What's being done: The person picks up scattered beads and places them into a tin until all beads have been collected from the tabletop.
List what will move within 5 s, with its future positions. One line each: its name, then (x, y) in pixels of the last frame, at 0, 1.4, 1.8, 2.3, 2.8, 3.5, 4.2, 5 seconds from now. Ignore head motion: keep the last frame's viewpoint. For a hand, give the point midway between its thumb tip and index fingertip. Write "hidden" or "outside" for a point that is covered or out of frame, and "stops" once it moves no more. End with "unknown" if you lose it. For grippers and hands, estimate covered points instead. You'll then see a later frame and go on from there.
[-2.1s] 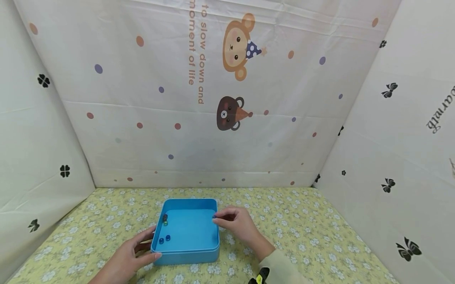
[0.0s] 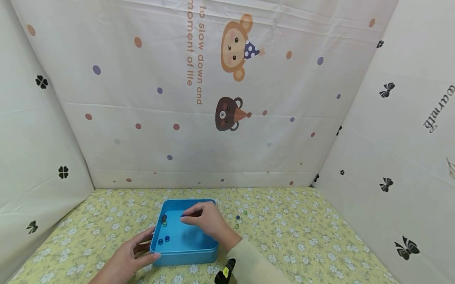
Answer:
dark blue glass bead: (182, 216) (179, 225) (174, 237) stops
right hand: (181, 221) (178, 230) (179, 229) (179, 226) (185, 219) (203, 212) (221, 211) (233, 217)

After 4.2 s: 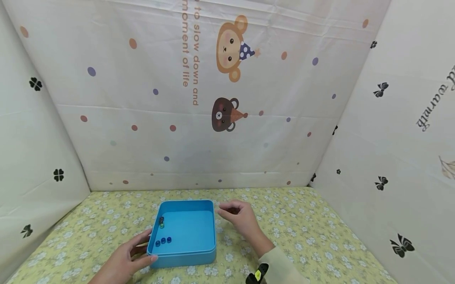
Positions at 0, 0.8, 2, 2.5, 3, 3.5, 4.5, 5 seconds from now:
right hand: (219, 212) (230, 217) (234, 230) stops

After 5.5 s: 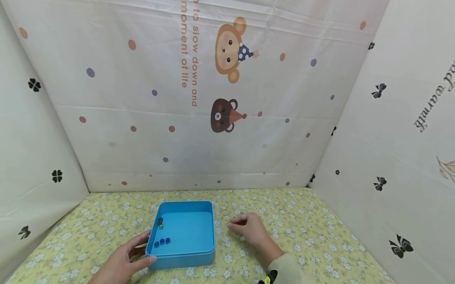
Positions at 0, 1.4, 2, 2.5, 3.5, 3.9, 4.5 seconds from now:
clear green glass bead: (230, 223) (216, 220) (207, 218) (199, 217) (185, 218) (182, 219) (179, 223)
right hand: (229, 227) (215, 222) (206, 221) (197, 221) (184, 221) (180, 222) (177, 227)

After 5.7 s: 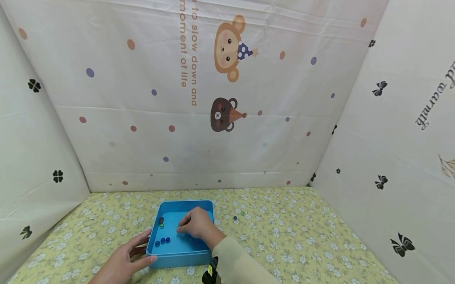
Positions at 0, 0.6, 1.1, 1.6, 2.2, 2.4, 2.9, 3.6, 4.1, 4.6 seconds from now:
clear green glass bead: (178, 230) (172, 240) stops
right hand: (176, 233) (177, 230) (178, 227) (189, 220) (205, 213) (211, 212) (226, 213) (234, 216) (234, 220) (234, 221)

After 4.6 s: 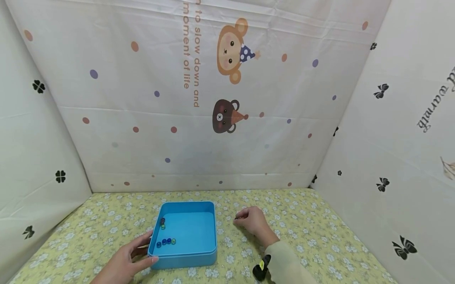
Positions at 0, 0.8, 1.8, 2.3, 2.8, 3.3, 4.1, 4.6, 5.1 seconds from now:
dark blue glass bead: (236, 219) (236, 219) (235, 220) (236, 219) (236, 220) (236, 220) (235, 219) (230, 220) (225, 220)
right hand: (235, 222) (235, 225) (235, 224) (236, 225) (236, 225) (236, 224) (234, 225) (229, 225) (225, 223)

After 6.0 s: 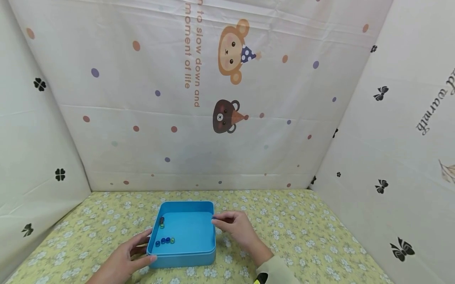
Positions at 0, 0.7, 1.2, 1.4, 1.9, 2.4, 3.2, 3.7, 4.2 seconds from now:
dark blue glass bead: (214, 218) (205, 215) (198, 214) (196, 214) (191, 214) (187, 215) (180, 218) (178, 220) (178, 224)
right hand: (213, 221) (204, 219) (197, 218) (194, 218) (190, 218) (185, 219) (178, 223) (176, 225) (176, 229)

